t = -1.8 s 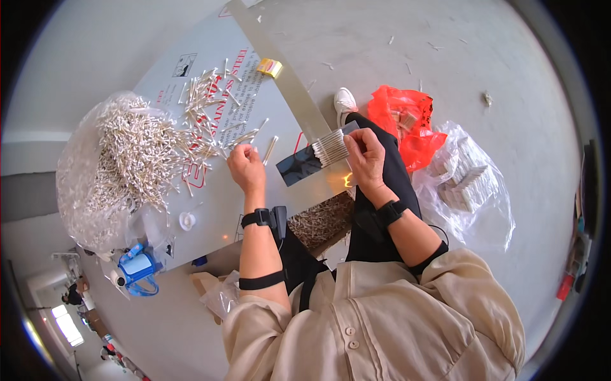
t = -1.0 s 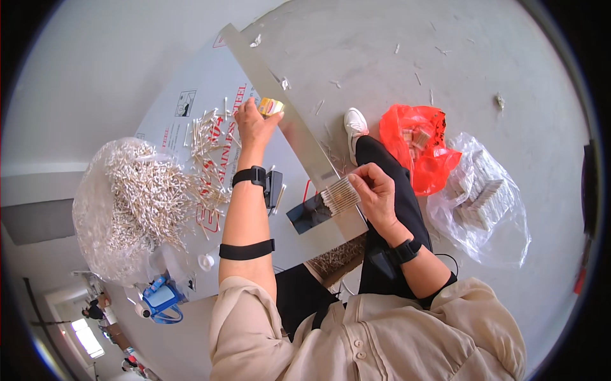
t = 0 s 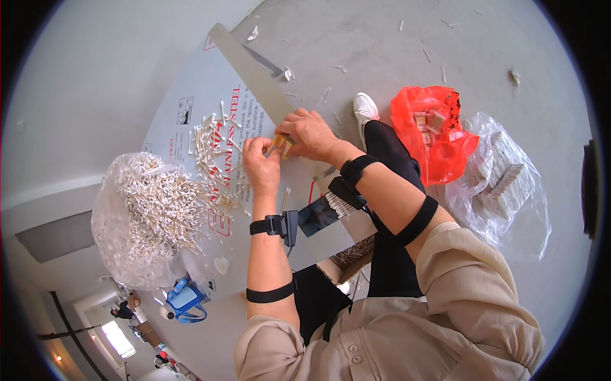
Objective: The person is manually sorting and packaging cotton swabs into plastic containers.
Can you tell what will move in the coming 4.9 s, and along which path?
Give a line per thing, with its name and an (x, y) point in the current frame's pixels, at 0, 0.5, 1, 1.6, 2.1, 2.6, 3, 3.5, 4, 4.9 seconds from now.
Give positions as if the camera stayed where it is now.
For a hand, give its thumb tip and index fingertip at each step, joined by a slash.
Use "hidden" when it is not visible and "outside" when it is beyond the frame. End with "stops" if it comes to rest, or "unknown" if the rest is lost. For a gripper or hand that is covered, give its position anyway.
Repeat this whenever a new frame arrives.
thick stack of yellow labels: (283, 144) (282, 144) (284, 147) (282, 148) (260, 115) stops
small bunch of yellow labels: hidden hidden hidden (243, 139) (263, 187) (299, 232) (300, 216) (304, 162) (305, 152) (301, 145)
left hand: (279, 147)/(269, 143) (280, 145)/(271, 142) (282, 147)/(273, 145) (238, 140)/(233, 143) (258, 186)/(257, 189) (280, 230)/(282, 232) (228, 256)/(226, 257) (224, 246)/(224, 251) (299, 156)/(298, 163) (291, 141)/(290, 148)
right hand: (292, 153)/(279, 133) (291, 155)/(278, 135) (295, 157)/(279, 138) (295, 157)/(279, 139) (267, 119)/(257, 101) (292, 228)/(298, 225) (294, 208)/(301, 209) (301, 151)/(306, 157) (304, 145)/(306, 148) (298, 134)/(300, 137)

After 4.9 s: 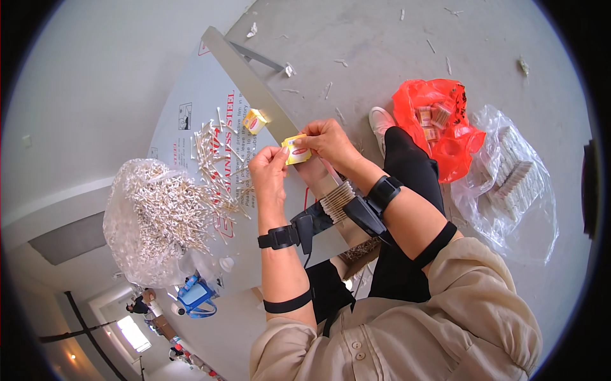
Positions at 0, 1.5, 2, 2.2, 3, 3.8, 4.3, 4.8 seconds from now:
small bunch of yellow labels: (297, 150) (302, 143) (301, 141) (303, 141) (301, 143) (298, 150) (303, 141) (310, 137)
left hand: (286, 146)/(286, 153) (291, 146)/(288, 149) (267, 138)/(262, 141) (289, 141)/(288, 146) (273, 144)/(270, 150) (281, 141)/(279, 148) (236, 180)/(236, 186) (228, 263)/(226, 263)
right hand: (293, 139)/(296, 142) (303, 135)/(305, 137) (303, 134)/(306, 136) (303, 134)/(305, 135) (301, 135)/(305, 138) (297, 142)/(299, 143) (305, 138)/(305, 137) (312, 130)/(313, 132)

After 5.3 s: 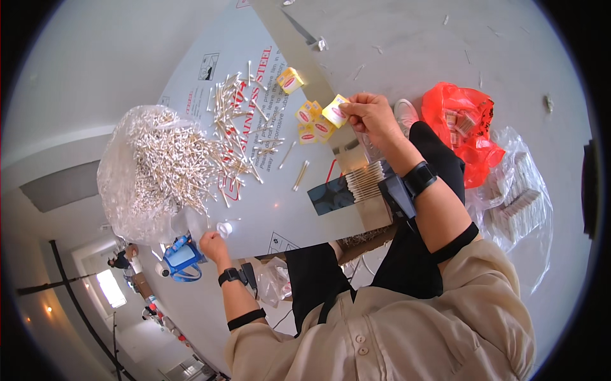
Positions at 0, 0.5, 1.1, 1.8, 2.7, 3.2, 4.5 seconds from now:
small bunch of yellow labels: (337, 110) (324, 115) (328, 113) (328, 112) (322, 114) (327, 111) (320, 116)
left hand: (215, 231)/(215, 235) (302, 118)/(306, 119) (302, 122)/(296, 125) (294, 110)/(290, 113) (306, 113)/(302, 121) (300, 121)/(297, 129) (312, 111)/(307, 117)
right hand: (340, 105)/(342, 107) (327, 107)/(327, 109) (331, 107)/(331, 108) (331, 108)/(332, 110) (329, 110)/(330, 112) (331, 111)/(333, 111) (324, 113)/(326, 113)

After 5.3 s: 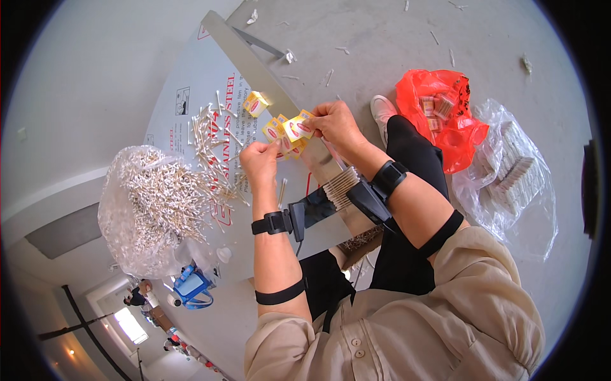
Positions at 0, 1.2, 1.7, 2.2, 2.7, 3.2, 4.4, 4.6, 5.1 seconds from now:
left hand: (276, 139)/(273, 147) (271, 132)/(271, 139) (284, 133)/(279, 143) (272, 135)/(270, 145) (216, 218)/(215, 221) (224, 252)/(223, 254) (287, 138)/(285, 143) (282, 136)/(279, 144) (281, 135)/(278, 143)
right hand: (301, 123)/(306, 125) (299, 127)/(302, 127) (297, 127)/(299, 129) (297, 122)/(299, 124) (305, 118)/(307, 122) (308, 115)/(310, 119) (295, 133)/(299, 135) stops

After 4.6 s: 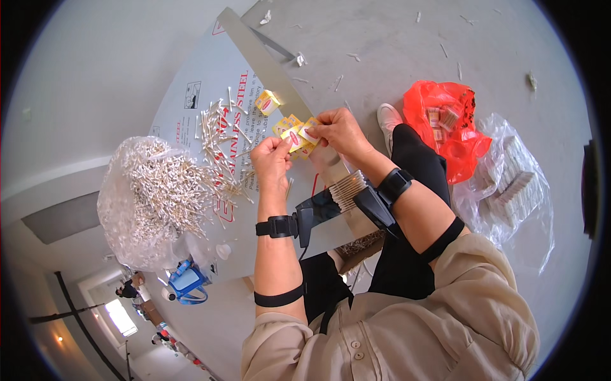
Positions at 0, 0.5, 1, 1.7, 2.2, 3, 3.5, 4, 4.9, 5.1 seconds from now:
small bunch of yellow labels: (308, 132) (302, 136) (301, 132) (309, 128) (293, 130) stops
single yellow label: hidden hidden hidden hidden (305, 136) (330, 224) (333, 187) (332, 192) (336, 189) (342, 184)
clear packet of cotton swabs: (347, 190) (347, 190) (347, 190) (347, 190) (347, 190) (350, 178) (355, 172) (353, 176) stops
left hand: (290, 137)/(287, 144) (289, 135)/(286, 143) (285, 140)/(279, 146) (277, 127)/(275, 144) (300, 132)/(297, 137) (319, 220)/(321, 227) (323, 188)/(324, 192) (322, 193)/(321, 198) (326, 191)/(324, 195) (332, 185)/(331, 190)
right hand: (307, 130)/(309, 133) (305, 132)/(309, 133) (307, 131)/(311, 132) (306, 124)/(307, 129) (305, 130)/(309, 137) (355, 194)/(361, 196) (366, 159)/(376, 169) (356, 167)/(364, 168) stops

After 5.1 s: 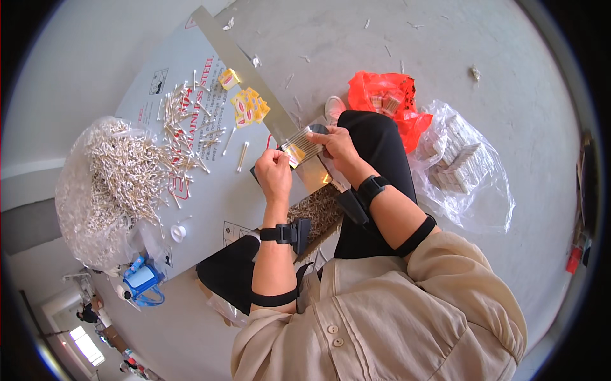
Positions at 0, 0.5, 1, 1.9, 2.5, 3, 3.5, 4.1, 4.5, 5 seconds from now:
left hand: (285, 155)/(284, 159) (284, 154)/(280, 151) (280, 151)/(276, 146) (285, 151)/(277, 144) (286, 147)/(277, 143) (284, 153)/(276, 147) (283, 155)/(271, 151) (288, 154)/(276, 149) (286, 157)/(277, 150) (295, 166)/(287, 149)

